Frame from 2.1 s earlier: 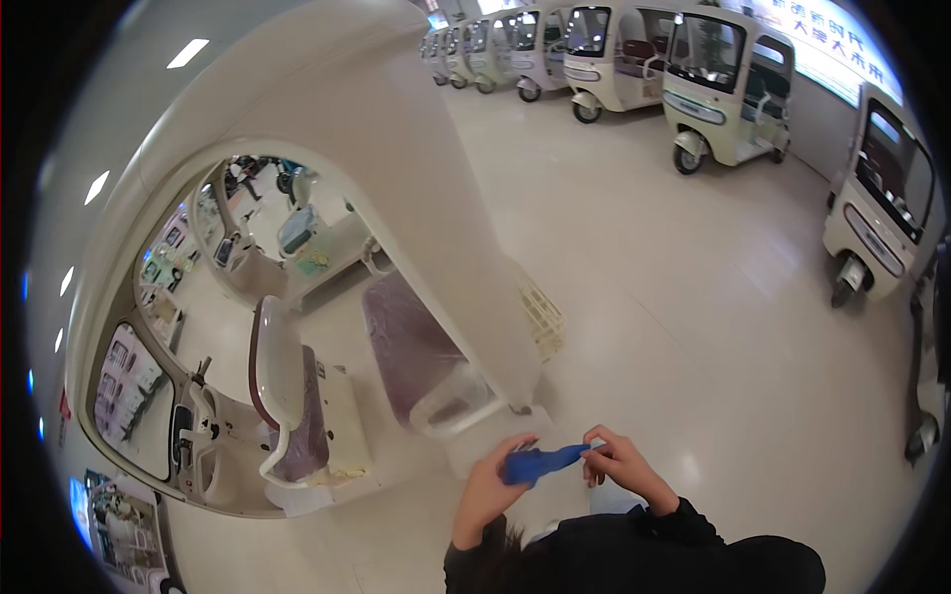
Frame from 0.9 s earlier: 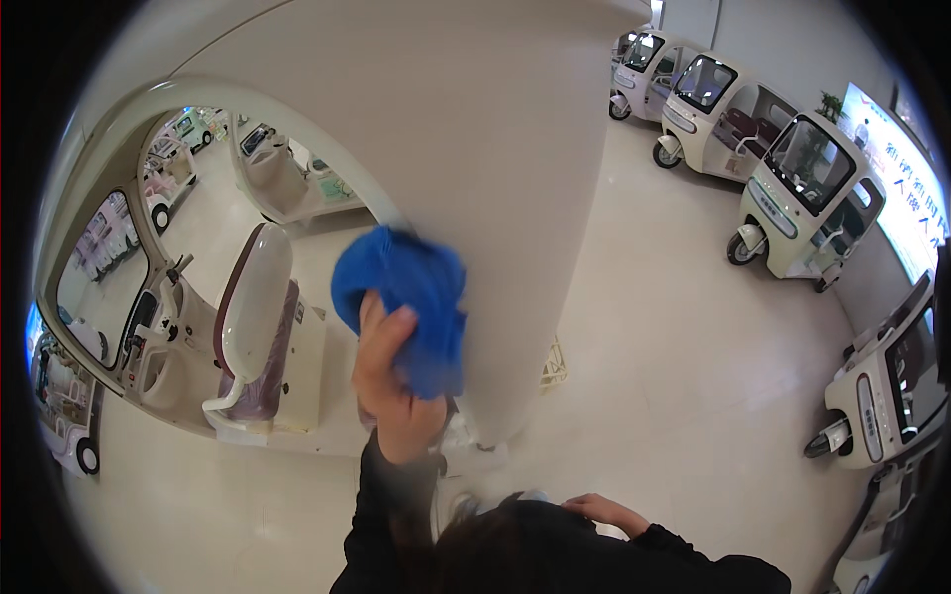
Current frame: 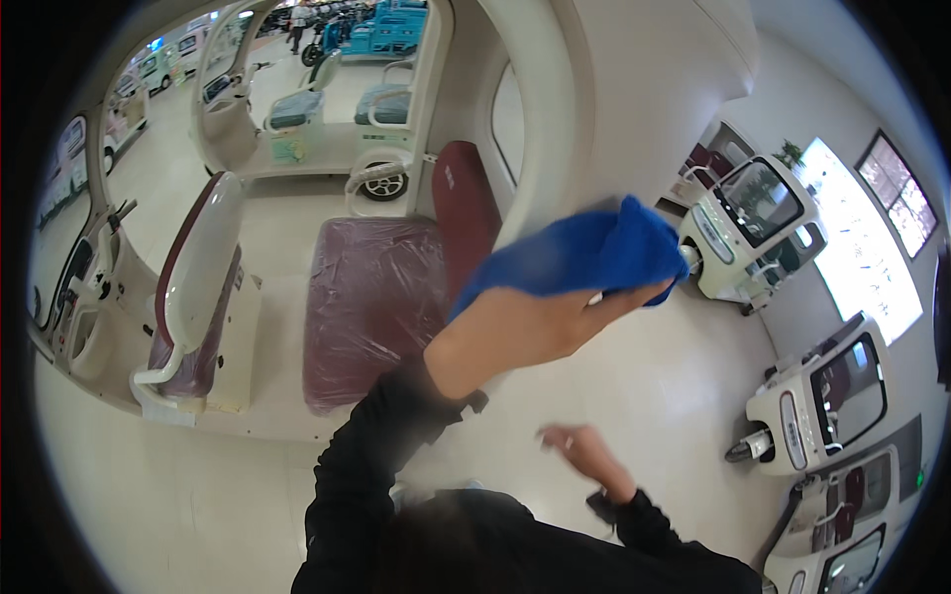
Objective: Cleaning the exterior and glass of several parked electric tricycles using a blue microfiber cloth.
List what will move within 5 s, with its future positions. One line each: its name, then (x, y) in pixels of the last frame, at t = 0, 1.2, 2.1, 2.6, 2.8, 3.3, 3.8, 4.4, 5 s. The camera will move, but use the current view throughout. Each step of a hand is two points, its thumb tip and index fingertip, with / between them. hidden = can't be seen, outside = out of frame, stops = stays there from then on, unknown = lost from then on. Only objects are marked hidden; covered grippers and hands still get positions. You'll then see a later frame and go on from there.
blue microfiber cloth: (580, 255) (564, 235) (586, 221) (516, 332) (494, 377) (589, 236) (481, 388) (504, 341) (544, 428)
left hand: (627, 286)/(669, 264) (531, 306)/(559, 260) (517, 300)/(545, 276) (495, 363)/(523, 345) (491, 397)/(515, 371) (487, 279)/(521, 262) (467, 417)/(488, 394) (432, 366)/(467, 349) (510, 442)/(530, 429)
right hand: (549, 432)/(543, 429) (637, 211)/(666, 200) (636, 177)/(637, 178) (549, 295)/(549, 303) (524, 352)/(527, 355) (638, 217)/(668, 174) (536, 357)/(540, 348) (562, 316)/(574, 309) (555, 405)/(555, 397)

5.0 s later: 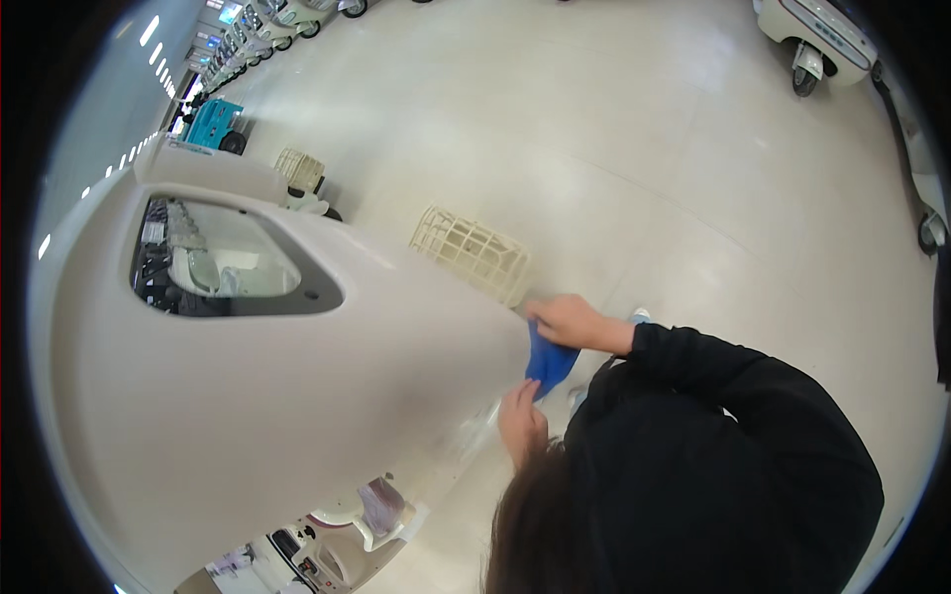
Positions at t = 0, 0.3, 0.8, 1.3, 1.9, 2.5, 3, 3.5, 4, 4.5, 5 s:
blue microfiber cloth: (550, 358) (621, 278) (651, 148) (518, 65) (421, 76) (351, 89) (311, 140) (248, 181) (185, 198) (167, 195) (162, 201)
left hand: (529, 404)/(534, 378) (581, 319)/(578, 282) (620, 181)/(594, 137) (509, 94)/(512, 91) (418, 105)/(415, 110) (361, 94)/(353, 104) (318, 159)/(315, 163) (262, 190)/(263, 196) (218, 171)/(211, 192) (205, 164)/(188, 199) (203, 165)/(188, 205)
right hand: (540, 323)/(535, 314) (619, 236)/(617, 222) (617, 168)/(607, 148) (515, 43)/(503, 32) (422, 41)/(418, 42) (341, 85)/(332, 93) (300, 128)/(295, 134) (232, 178)/(225, 188) (181, 192)/(158, 188) (165, 192)/(141, 187) (168, 196)/(142, 194)

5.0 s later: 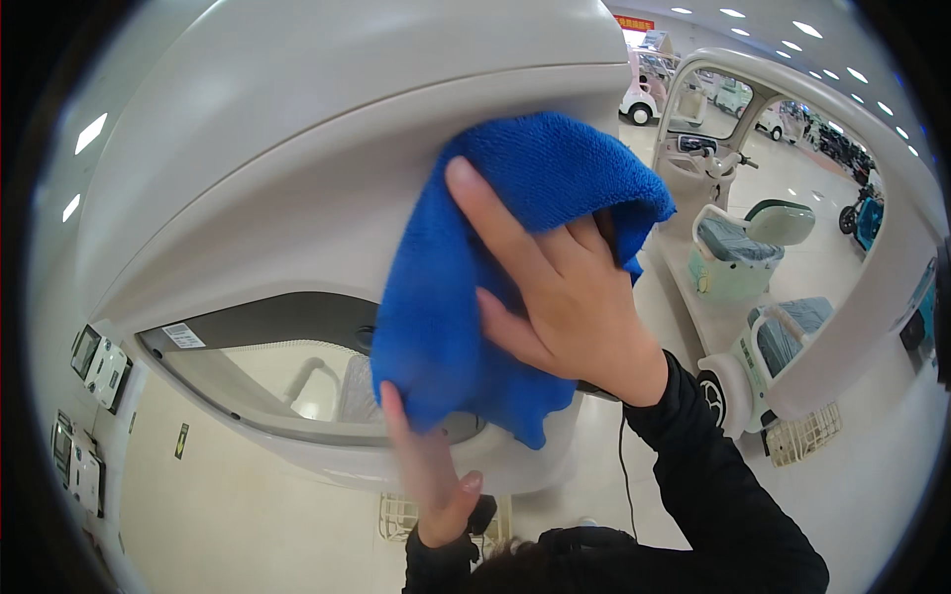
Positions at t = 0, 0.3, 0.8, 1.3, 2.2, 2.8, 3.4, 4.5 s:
blue microfiber cloth: (498, 270) (510, 277) (587, 253) (568, 430) (512, 465) (435, 468) (530, 473) (769, 447)
left hand: (483, 468)/(378, 368) (486, 469)/(391, 365) (545, 439)/(446, 337) (539, 449)/(521, 435) (481, 458)/(449, 443) (426, 455)/(368, 451) (525, 470)/(473, 447) (735, 438)/(740, 438)
right hand: (482, 304)/(450, 189) (490, 297)/(495, 161) (598, 153)/(669, 49) (538, 399)/(583, 341) (515, 464)/(551, 419) (467, 474)/(443, 447) (561, 489)/(556, 453) (786, 463)/(801, 433)

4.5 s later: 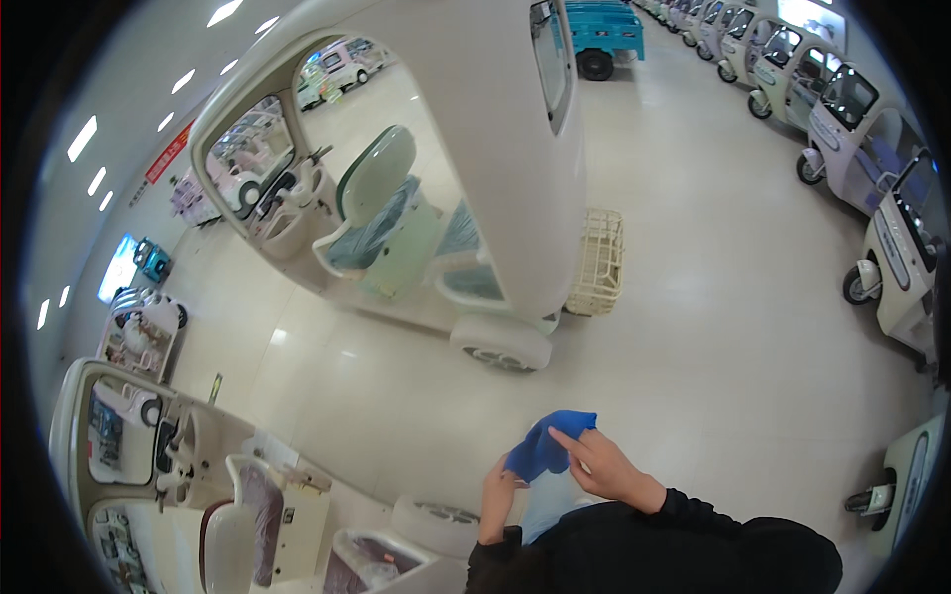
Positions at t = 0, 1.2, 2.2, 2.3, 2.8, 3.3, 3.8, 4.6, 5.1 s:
blue microfiber cloth: (547, 443) (453, 71) (486, 112) (486, 115) (528, 237) (519, 263) (476, 167) (446, 188) (291, 254)
left hand: (512, 460)/(519, 446) (405, 87)/(390, 73) (458, 127)/(405, 125) (459, 130)/(405, 128) (506, 238)/(478, 230) (514, 270)/(482, 256) (458, 217)/(442, 181) (396, 226)/(397, 205) (281, 291)/(280, 287)
right hand: (576, 457)/(553, 427) (468, 64)/(483, 23) (491, 125)/(498, 88) (492, 127)/(502, 89) (537, 252)/(546, 223) (558, 272)/(551, 247) (504, 130)/(518, 100) (488, 156)/(507, 139) (296, 228)/(292, 219)

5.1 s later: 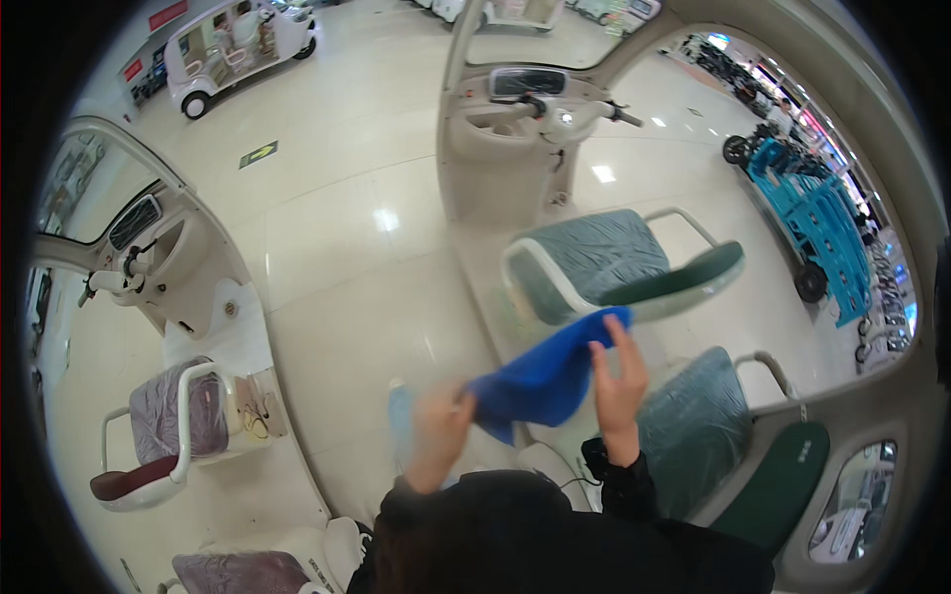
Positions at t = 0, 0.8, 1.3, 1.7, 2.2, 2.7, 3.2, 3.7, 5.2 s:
blue microfiber cloth: (544, 377) (369, 151) (379, 72) (417, 40) (446, 35) (470, 38) (495, 35) (522, 49) (487, 51)
left hand: (461, 393)/(464, 384) (330, 162)/(335, 158) (341, 94)/(343, 96) (394, 49)/(400, 48) (451, 37)/(458, 38) (467, 47)/(494, 44) (485, 60)/(513, 52) (512, 70)/(536, 61) (487, 62)/(513, 54)
right hand: (598, 345)/(611, 320) (406, 135)/(402, 133) (409, 52)/(407, 50) (435, 32)/(438, 29) (445, 32)/(453, 22) (464, 34)/(474, 23) (497, 22)/(511, 10) (531, 37)/(547, 32) (482, 47)/(485, 40)

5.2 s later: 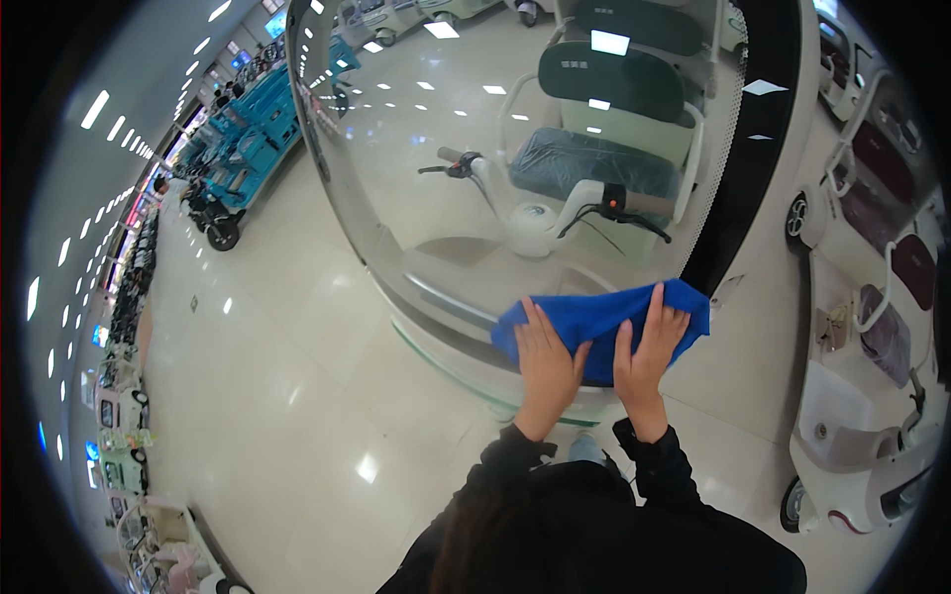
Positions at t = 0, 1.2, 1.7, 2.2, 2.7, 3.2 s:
blue microfiber cloth: (597, 328) (418, 301) (490, 206) (572, 349) (581, 274) (420, 126)
left hand: (587, 336)/(535, 302) (428, 317)/(404, 300) (487, 214)/(430, 174) (581, 359)/(578, 315) (554, 275)/(548, 217) (431, 156)/(380, 119)
right hand: (624, 319)/(656, 279) (387, 294)/(384, 266) (524, 173)/(549, 120) (599, 358)/(632, 337) (638, 264)/(661, 209) (425, 65)/(388, 18)

